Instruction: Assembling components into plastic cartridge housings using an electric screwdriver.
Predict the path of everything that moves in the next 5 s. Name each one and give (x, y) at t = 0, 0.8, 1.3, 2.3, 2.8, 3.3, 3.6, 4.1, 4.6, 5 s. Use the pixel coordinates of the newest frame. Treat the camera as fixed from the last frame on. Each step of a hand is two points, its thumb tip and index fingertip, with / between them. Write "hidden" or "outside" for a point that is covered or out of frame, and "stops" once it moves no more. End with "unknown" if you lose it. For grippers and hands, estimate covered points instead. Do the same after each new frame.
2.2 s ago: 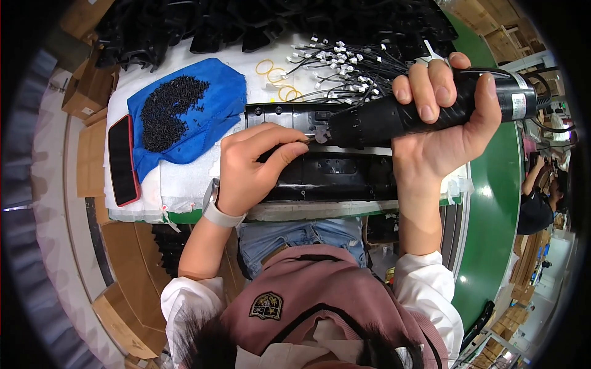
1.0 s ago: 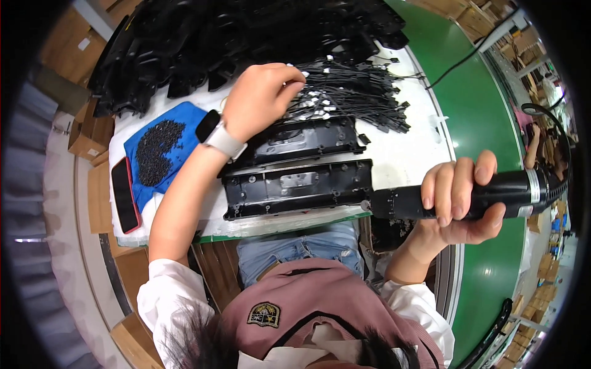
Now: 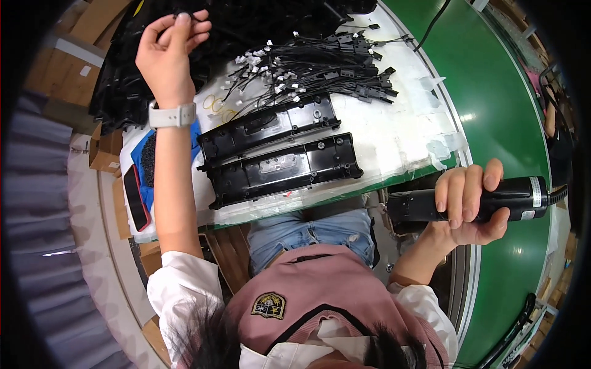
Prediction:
black electric screwdriver: (466, 201) (459, 203) (459, 206) (433, 219) (415, 233) (308, 148) (223, 105) (267, 80) (245, 84) (280, 121)
black wire with white connector: hidden hidden (368, 44) (213, 119) (265, 167) (282, 171) (279, 174) (278, 172) (268, 177) (261, 182)
left hand: (192, 16)/(192, 14) (345, 49)/(347, 47) (363, 44)/(356, 39) (211, 110)/(211, 92) (264, 167)/(262, 159) (276, 169)/(271, 166) (268, 176)/(270, 173) (268, 176)/(271, 173) (266, 175)/(270, 170) (182, 146)/(178, 142)
right hand: (508, 221)/(491, 179) (495, 220)/(478, 182) (491, 223)/(475, 185) (492, 258)/(476, 204) (476, 307)/(473, 244) (392, 224)/(327, 92) (206, 113)/(207, 87) (217, 131)/(229, 103) (208, 129)/(220, 112) (292, 129)/(279, 85)

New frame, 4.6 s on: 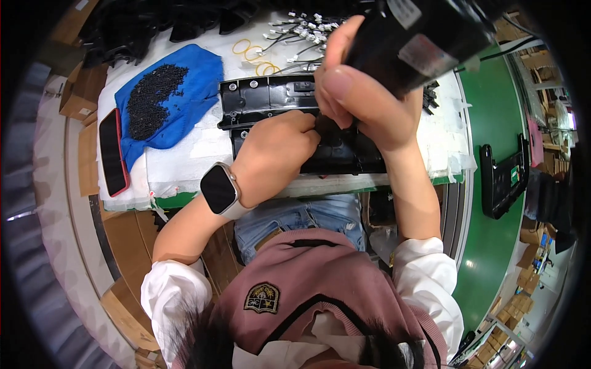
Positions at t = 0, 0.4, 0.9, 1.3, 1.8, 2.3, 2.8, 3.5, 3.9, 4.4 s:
black electric screwdriver: (397, 55) (459, 132) (449, 171) (462, 187) (444, 209) (432, 168) (362, 107) (323, 97) (347, 90) (528, 174)
black plastic housing: (319, 152) (319, 152) (319, 152) (319, 152) (319, 152) (319, 152) (312, 155) (311, 156) (311, 152) (305, 99)
left hand: (299, 150)/(305, 144) (199, 91)/(195, 85) (159, 86)/(155, 90) (263, 149)/(264, 134) (304, 210)/(311, 198) (307, 198)/(294, 152) (297, 185)/(298, 161) (296, 180)/(297, 162) (290, 180)/(293, 166) (284, 133)/(280, 115)
right hand: (316, 80)/(327, 65) (496, 158)/(457, 91) (491, 231)/(474, 139) (540, 238)/(535, 175) (526, 257)/(518, 204) (534, 221)/(516, 141) (441, 138)/(391, 60) (369, 115)/(343, 60) (354, 101)/(346, 60) (521, 172)/(523, 136)

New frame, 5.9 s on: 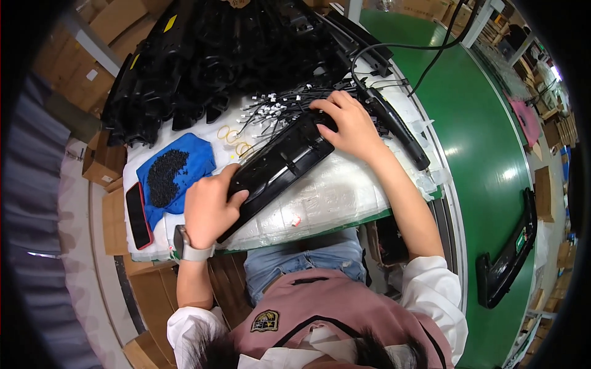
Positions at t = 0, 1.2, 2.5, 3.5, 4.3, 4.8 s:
black plastic housing: (277, 168) (267, 201) (222, 292) hidden hidden hidden
black plastic housing: (272, 160) (265, 197) (222, 292) hidden hidden hidden
black plastic housing: hidden hidden hidden hidden (347, 31) outside
black plastic housing: hidden hidden hidden hidden (344, 35) outside
left hand: (244, 195)/(237, 171) (230, 220)/(228, 192) (226, 297)/(226, 299) (157, 276)/(157, 272) (261, 213)/(257, 209) (254, 218)/(246, 209)
right hand: (323, 125)/(317, 107) (301, 111)/(301, 105) (207, 237)/(181, 233) (237, 213)/(218, 206) (365, 51)/(368, 39) (331, 37)/(333, 18)

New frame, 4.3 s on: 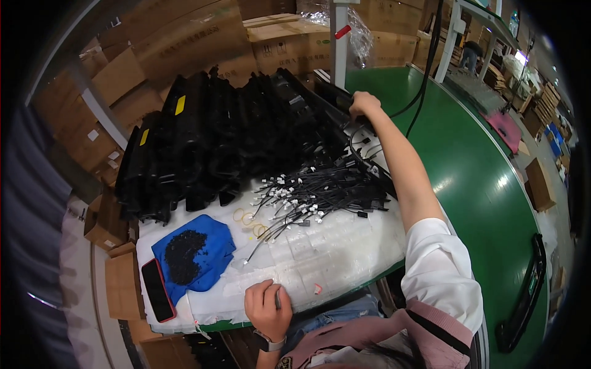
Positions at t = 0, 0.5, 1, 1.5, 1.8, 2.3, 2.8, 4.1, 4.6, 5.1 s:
black electric screwdriver: (386, 180) (386, 180) (386, 180) (386, 180) (386, 193) (397, 183) (440, 187) (442, 260) (452, 262) (442, 264)
black plastic housing: (334, 98) (281, 67) (298, 259) (303, 242) stops
black plastic housing: (332, 103) (279, 77) (310, 281) (322, 280) (323, 273) stops
black wire with white connector: hidden hidden hidden hidden hidden hidden hidden hidden (342, 186) (324, 253)
left hand: (282, 290)/(278, 287) (277, 296)/(269, 288) (294, 301)/(285, 286) (295, 308)/(288, 296) (265, 293)/(255, 286) (186, 254)/(182, 255) (219, 257)/(219, 255) (336, 213)/(340, 207) (336, 192)/(334, 188) (301, 265)/(316, 255)
right hand: (354, 118)/(356, 104) (333, 120)/(333, 102) (342, 274)/(334, 263) (338, 249)/(328, 245) (379, 194)/(376, 183) (396, 197)/(399, 174) (435, 209)/(417, 154) (485, 256)/(469, 235) (480, 263)/(470, 243) (477, 266)/(465, 242)

